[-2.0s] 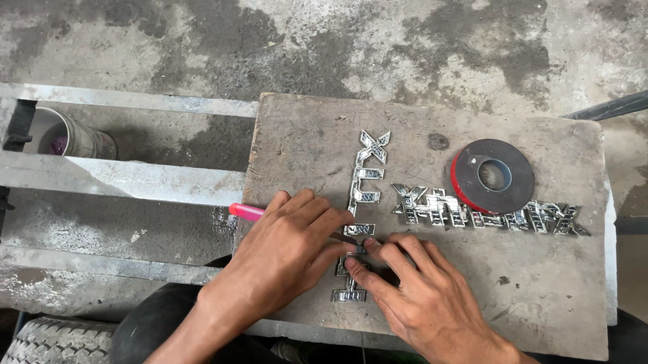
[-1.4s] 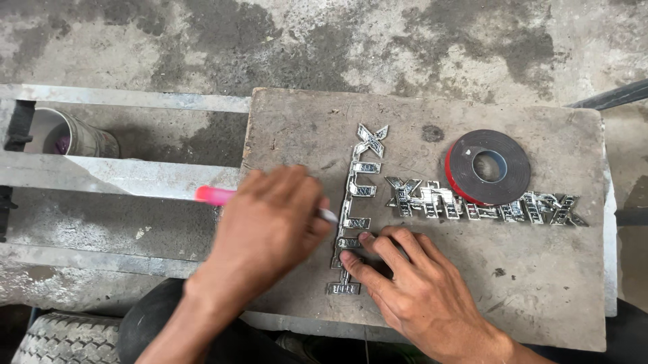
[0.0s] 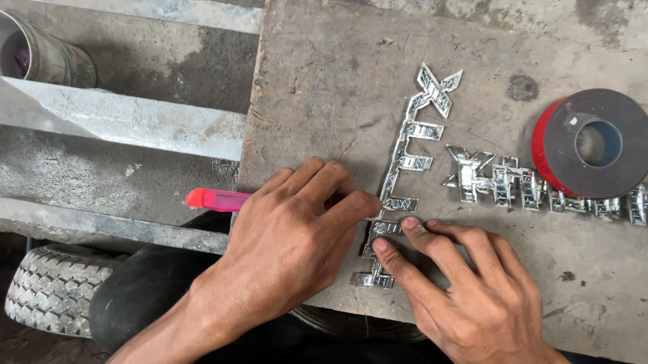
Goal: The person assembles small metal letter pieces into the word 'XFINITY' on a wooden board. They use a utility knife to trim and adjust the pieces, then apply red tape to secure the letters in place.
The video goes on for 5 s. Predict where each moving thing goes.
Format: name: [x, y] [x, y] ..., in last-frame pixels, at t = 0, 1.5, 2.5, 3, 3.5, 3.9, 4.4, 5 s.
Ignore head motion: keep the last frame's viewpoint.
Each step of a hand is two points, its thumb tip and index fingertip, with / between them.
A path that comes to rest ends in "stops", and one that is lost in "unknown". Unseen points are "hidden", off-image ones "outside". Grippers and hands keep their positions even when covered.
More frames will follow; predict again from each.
pink utility knife: [238, 202] [231, 230] [231, 234] [228, 234] [232, 237] [235, 226] [232, 234] [232, 238]
left hand: [352, 227]/[367, 211] [353, 239]/[359, 226] [354, 246]/[356, 236] [350, 239]/[353, 232] [358, 230]/[357, 220] [357, 245]/[357, 237] [358, 231]/[358, 224] [358, 235]/[360, 223]
right hand: [403, 269]/[381, 243] [386, 264]/[395, 235] stops

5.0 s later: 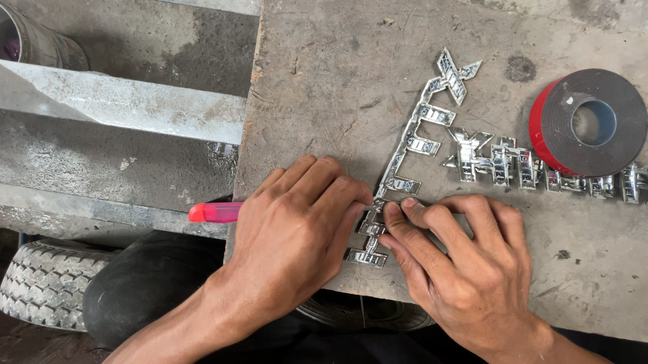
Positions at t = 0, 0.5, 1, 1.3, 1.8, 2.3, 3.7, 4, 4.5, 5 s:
pink utility knife: [234, 212] [234, 212] [231, 204] [234, 210] [232, 208] [235, 208] [232, 203] [229, 198] [228, 199] [262, 284]
left hand: [357, 210]/[359, 198] [354, 214]/[361, 201] [352, 215]/[353, 208] [358, 212]/[360, 202] [353, 217]/[355, 207] [359, 207]/[359, 198] [353, 214]/[356, 206] [345, 226]/[350, 218] [342, 228]/[345, 223] [298, 363]/outside

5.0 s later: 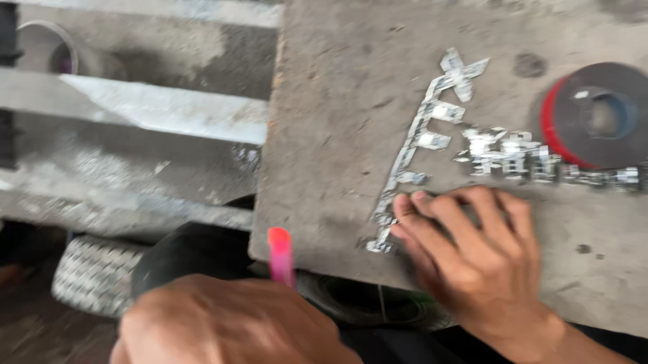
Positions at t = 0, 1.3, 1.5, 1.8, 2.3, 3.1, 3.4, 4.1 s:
pink utility knife: [282, 273] [199, 194] [240, 188] [250, 186] [255, 186] [208, 182] [271, 185] [269, 198]
chrome letter emblem: [407, 161] [411, 160] [409, 161] [409, 162] [409, 163] [421, 190] stops
left hand: [315, 347]/[271, 359] [345, 232]/[347, 217] [356, 212]/[355, 201] [364, 206]/[363, 195] [355, 231]/[352, 223] [330, 186]/[333, 175] [312, 181]/[318, 172] [385, 221]/[380, 212]
right hand: [401, 227]/[405, 207] [406, 224]/[413, 211] [398, 226]/[404, 204] [395, 227]/[404, 208] [395, 229]/[402, 205] [327, 324]/[310, 285] outside [431, 276]/[430, 230]

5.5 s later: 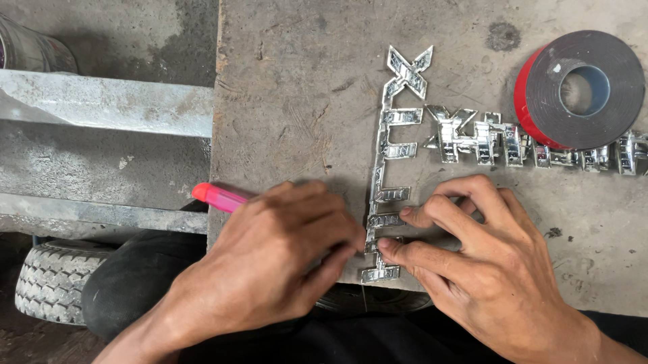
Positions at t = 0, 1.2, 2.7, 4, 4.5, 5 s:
pink utility knife: [237, 204] [243, 207] [251, 176] [235, 190] [184, 193] [126, 196]
chrome letter emblem: [385, 175] [378, 178] [383, 186] [378, 190] [371, 192] [372, 195]
left hand: [347, 258]/[350, 246] [348, 263]/[351, 249] [354, 217]/[366, 198] [332, 231]/[342, 219] [319, 182]/[313, 174] [291, 160]/[282, 153]
right hand: [396, 263]/[392, 253] [390, 268]/[396, 259] [375, 265]/[366, 253] [394, 246]/[393, 233] [394, 246]/[393, 230] [419, 198]/[390, 170]

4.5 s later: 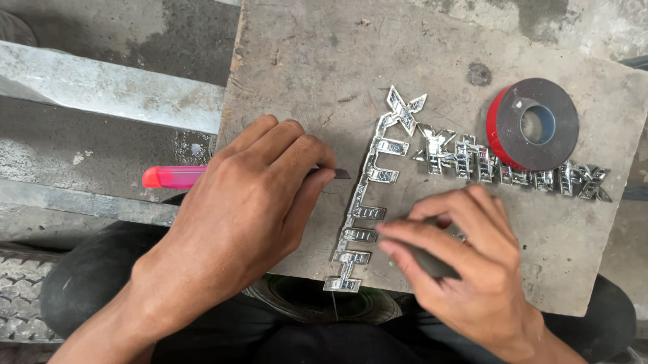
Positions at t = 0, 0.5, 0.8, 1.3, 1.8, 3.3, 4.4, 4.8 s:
pink utility knife: [197, 177] [142, 174] [105, 167] outside [140, 185] [209, 190] [217, 183] [207, 184]
chrome letter emblem: [364, 194] [365, 197] [365, 205] [351, 223] [371, 223] [367, 220] [357, 204] [364, 207]
left hand: [325, 178]/[320, 171] [305, 155]/[297, 148] [272, 127]/[263, 119] [152, 54]/[133, 42] [297, 179]/[291, 167] [333, 196]/[332, 184] [325, 190]/[332, 177] [324, 188]/[329, 178]
right hand: [382, 244]/[383, 228] [405, 202]/[384, 174] [374, 212]/[358, 195] [377, 243]/[379, 217] [369, 240]/[371, 204] [369, 252]/[357, 215] [360, 227]/[358, 196] [370, 237]/[364, 199]

